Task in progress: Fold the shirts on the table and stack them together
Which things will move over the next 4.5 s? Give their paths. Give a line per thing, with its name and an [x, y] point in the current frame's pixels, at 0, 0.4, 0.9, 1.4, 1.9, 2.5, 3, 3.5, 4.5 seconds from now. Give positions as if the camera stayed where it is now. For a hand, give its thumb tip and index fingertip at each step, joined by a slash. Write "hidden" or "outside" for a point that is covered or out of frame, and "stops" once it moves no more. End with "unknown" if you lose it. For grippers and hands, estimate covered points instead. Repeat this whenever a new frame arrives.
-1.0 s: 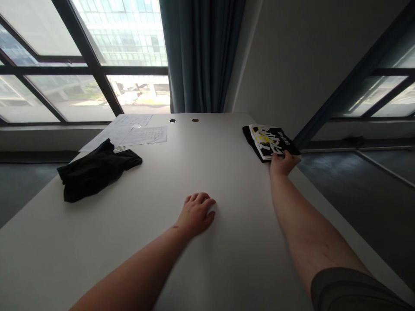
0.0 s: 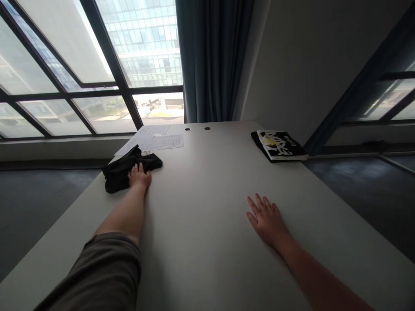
black T-shirt with grey Nike logo: [128, 168] [126, 168] [146, 188] [175, 200] [192, 193] [218, 205] [210, 201] [207, 207] [210, 211]
left hand: [150, 171]/[143, 163] [140, 173]/[137, 170] [179, 194]/[185, 186] [199, 216]/[199, 202] [175, 206]/[178, 199] [180, 203]/[180, 197] [203, 225]/[206, 223] [182, 204]/[183, 199] [177, 198]/[181, 200]
right hand: [248, 212]/[245, 197] [240, 218]/[239, 203] [241, 217]/[239, 204] [217, 217]/[217, 198] [234, 199]/[233, 200] [268, 184]/[263, 177] [234, 204]/[225, 190] [234, 212]/[234, 216] [229, 210]/[222, 211]

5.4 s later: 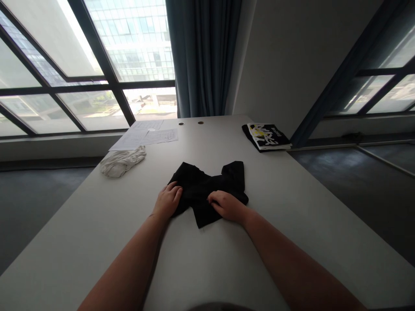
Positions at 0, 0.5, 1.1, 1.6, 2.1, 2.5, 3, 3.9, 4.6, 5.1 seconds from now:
black T-shirt with grey Nike logo: [206, 192] [204, 213] [206, 221] [213, 232] [213, 231] [210, 225] [214, 224] [218, 217] [217, 215] [214, 213]
left hand: [180, 189]/[183, 189] [168, 186]/[157, 172] [187, 195]/[193, 183] [184, 192]/[181, 186] [186, 193]/[187, 188] [172, 187]/[173, 186] [175, 196]/[177, 186] [175, 194]/[176, 190] [167, 185]/[171, 181] [190, 200]/[192, 190]
right hand: [214, 204]/[209, 205] [212, 206]/[206, 203] [207, 232]/[208, 236] [220, 210]/[220, 204] [217, 200]/[215, 200] [223, 203]/[224, 200] [232, 203]/[235, 201] [244, 185]/[243, 184] [236, 186]/[233, 175] [231, 193]/[229, 187]

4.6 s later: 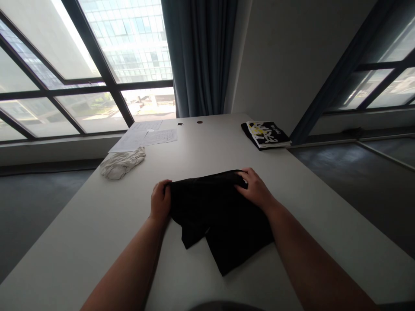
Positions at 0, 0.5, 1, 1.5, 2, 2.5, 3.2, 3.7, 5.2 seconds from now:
black T-shirt with grey Nike logo: [217, 214] [215, 212] [213, 221] [212, 222] [197, 213] [202, 206] [207, 210] [206, 209] [212, 200]
left hand: [167, 186]/[171, 182] [190, 201]/[192, 191] [180, 193]/[177, 185] [184, 195]/[183, 187] [171, 190]/[169, 184] [171, 190]/[167, 184] [167, 189]/[164, 182] [180, 180]/[179, 172] [162, 189]/[162, 179]
right hand: [236, 185]/[233, 174] [232, 192]/[229, 186] [238, 190]/[239, 184] [245, 196]/[247, 194] [247, 201]/[251, 203] [260, 175]/[261, 168] [243, 182]/[246, 183] [209, 175]/[210, 167] [222, 168]/[222, 161]

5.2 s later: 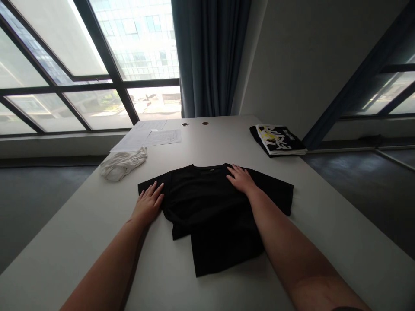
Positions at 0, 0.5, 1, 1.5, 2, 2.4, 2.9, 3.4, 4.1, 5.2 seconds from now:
black T-shirt with grey Nike logo: [215, 211] [216, 209] [218, 190] [216, 179] [214, 180] [211, 190] [213, 210] [212, 213] [209, 221] [208, 196]
left hand: [161, 195]/[163, 184] [155, 196]/[154, 186] [163, 182]/[160, 173] [171, 175]/[173, 167] [186, 190]/[188, 188] [154, 199]/[156, 198] [170, 214]/[174, 209] [157, 268]/[164, 256] [191, 233]/[193, 216] [190, 202]/[190, 190]
right hand: [228, 176]/[228, 168] [248, 195]/[247, 185] [249, 176]/[249, 168] [251, 175]/[248, 175] [227, 212]/[224, 211] [288, 209]/[285, 211] [255, 214]/[249, 213] [247, 211]/[242, 199] [235, 242]/[227, 221] [267, 237]/[258, 231]

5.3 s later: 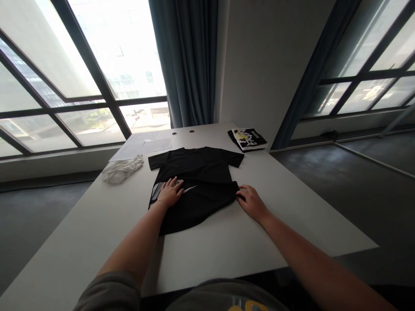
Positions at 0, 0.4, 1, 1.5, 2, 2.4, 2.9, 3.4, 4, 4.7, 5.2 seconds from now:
black T-shirt with grey Nike logo: [196, 184] [197, 190] [199, 200] [201, 203] [201, 203] [201, 203] [202, 200] [202, 202] [201, 203] [202, 203] [202, 212]
left hand: [183, 189]/[183, 181] [179, 195]/[180, 189] [177, 204]/[179, 200] [172, 198]/[175, 188] [149, 174]/[145, 172] [149, 175]/[145, 172] [148, 166]/[146, 162] [171, 175]/[166, 167] [162, 175]/[165, 173] [173, 163]/[173, 159] [152, 193]/[150, 184]
right hand: [239, 197]/[237, 196] [244, 199]/[247, 197] [248, 215]/[251, 219] [228, 190]/[225, 180] [227, 168]/[227, 164] [233, 167]/[236, 164] [234, 166]/[235, 163] [233, 167]/[235, 163] [233, 168]/[234, 164] [235, 166]/[235, 163] [236, 158]/[235, 160]

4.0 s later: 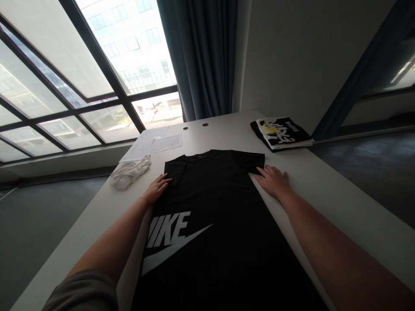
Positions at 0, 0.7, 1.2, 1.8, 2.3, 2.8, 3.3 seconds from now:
left hand: [167, 183]/[171, 178] [181, 166]/[181, 161] [156, 203]/[155, 192] [156, 200]/[157, 192] stops
right hand: [256, 175]/[258, 168] [259, 173]/[259, 167] [261, 162]/[260, 162] [259, 157]/[262, 150] [231, 163]/[226, 154] [227, 179]/[222, 171] [233, 160]/[233, 156]

